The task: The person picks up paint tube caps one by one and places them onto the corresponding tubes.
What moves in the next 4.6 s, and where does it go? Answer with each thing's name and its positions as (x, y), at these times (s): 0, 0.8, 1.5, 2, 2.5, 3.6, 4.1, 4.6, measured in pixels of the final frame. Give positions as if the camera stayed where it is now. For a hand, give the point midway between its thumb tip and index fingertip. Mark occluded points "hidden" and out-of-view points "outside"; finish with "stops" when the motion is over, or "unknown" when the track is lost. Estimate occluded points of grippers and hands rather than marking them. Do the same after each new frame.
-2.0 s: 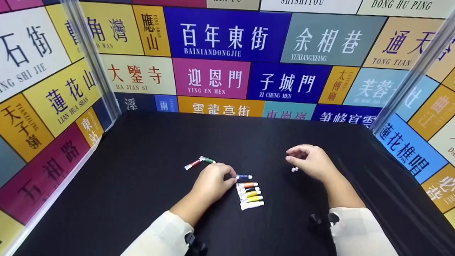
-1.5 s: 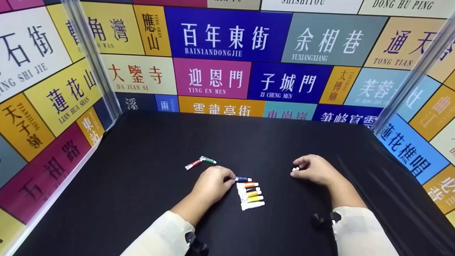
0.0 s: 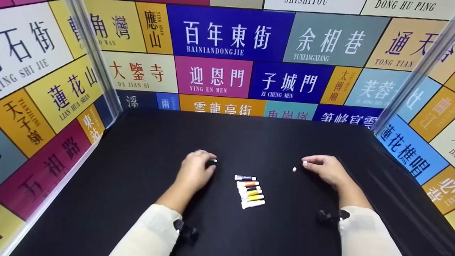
red paint tube: hidden (196, 162) (196, 162) (195, 162) (195, 160) (203, 144) (211, 142) (222, 143)
small white cap: (305, 163) (310, 159) (315, 155) (315, 154) (318, 150) (318, 140) (317, 137) (317, 135)
left hand: (220, 159) (203, 156) (204, 157) (203, 158) (200, 157) (208, 142) (217, 139) (227, 139)
right hand: (306, 159) (312, 154) (316, 149) (316, 149) (320, 144) (321, 135) (320, 131) (319, 130)

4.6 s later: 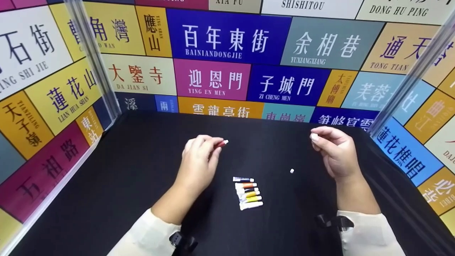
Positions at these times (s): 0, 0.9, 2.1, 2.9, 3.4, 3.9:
red paint tube: (220, 144) (236, 147) (257, 168) (264, 177) stops
small white cap: (314, 137) (313, 143) (306, 168) (282, 177) (277, 179) (276, 178)
left hand: (226, 141) (243, 145) (262, 165) (269, 173) (271, 174) (272, 175)
right hand: (316, 131) (316, 140) (307, 166) (285, 176) (281, 176) (282, 176)

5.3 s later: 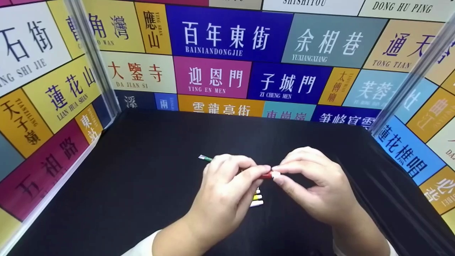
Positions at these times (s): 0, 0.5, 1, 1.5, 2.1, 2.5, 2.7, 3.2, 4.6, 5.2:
red paint tube: (265, 176) (267, 176) (264, 174) (261, 172) (259, 158) (256, 157) (255, 157) (241, 168) (243, 175) (243, 175)
small white cap: (275, 174) (277, 176) (274, 173) (271, 171) (271, 156) (267, 155) (264, 156) (249, 168) (251, 174) (251, 174)
left hand: (271, 172) (272, 172) (268, 169) (267, 168) (257, 156) (253, 155) (251, 156) (240, 164) (238, 172) (238, 170)
right hand: (279, 173) (284, 169) (279, 172) (275, 168) (274, 154) (272, 153) (271, 153) (280, 150) (293, 167) (294, 167)

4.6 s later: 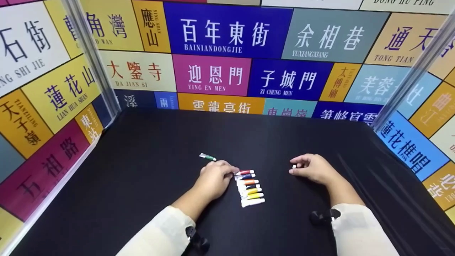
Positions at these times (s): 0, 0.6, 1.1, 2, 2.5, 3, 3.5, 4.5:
green paint tube: (208, 157) (208, 157) (208, 157) (208, 157) (207, 160) (205, 160) (202, 162) (195, 145)
small white cap: (294, 166) (294, 166) (295, 163) (297, 161) (298, 159) (300, 157) (304, 150) (316, 133)
left hand: (239, 170) (239, 168) (238, 167) (220, 154) (215, 155) (210, 156) (209, 158) (203, 141)
right hand: (295, 164) (296, 164) (299, 160) (300, 157) (301, 155) (304, 153) (310, 147) (320, 128)

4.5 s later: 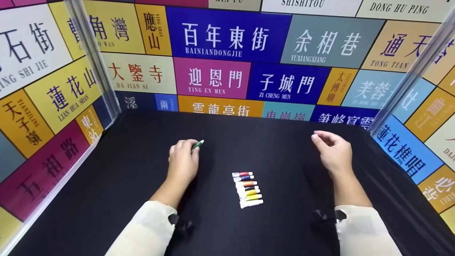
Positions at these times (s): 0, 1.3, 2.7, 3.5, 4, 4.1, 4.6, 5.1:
green paint tube: (197, 145) (224, 140) (249, 154) (260, 167) (262, 169) (263, 169) (263, 170) hidden
small white cap: (314, 136) (311, 128) (302, 148) (290, 166) (282, 169) (279, 170) (276, 170) (274, 171)
left hand: (203, 143) (229, 137) (252, 151) (263, 164) (265, 166) stops
right hand: (317, 131) (313, 123) (305, 146) (291, 162) (284, 167) (283, 167) (280, 168) (279, 170)

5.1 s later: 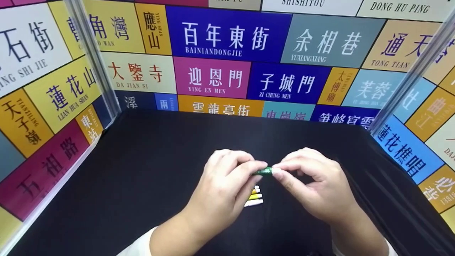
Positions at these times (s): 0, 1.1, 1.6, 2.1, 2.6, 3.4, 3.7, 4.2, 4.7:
green paint tube: hidden (261, 166) (262, 168) (262, 170) (261, 163) (252, 154) (249, 156) (244, 163) (240, 169)
small white cap: (274, 171) (272, 166) (273, 167) (272, 168) (271, 160) (262, 153) (258, 156) (252, 163) (247, 169)
right hand: (279, 170) (277, 166) (275, 165) (277, 167) (275, 158) (270, 151) (273, 149) stops

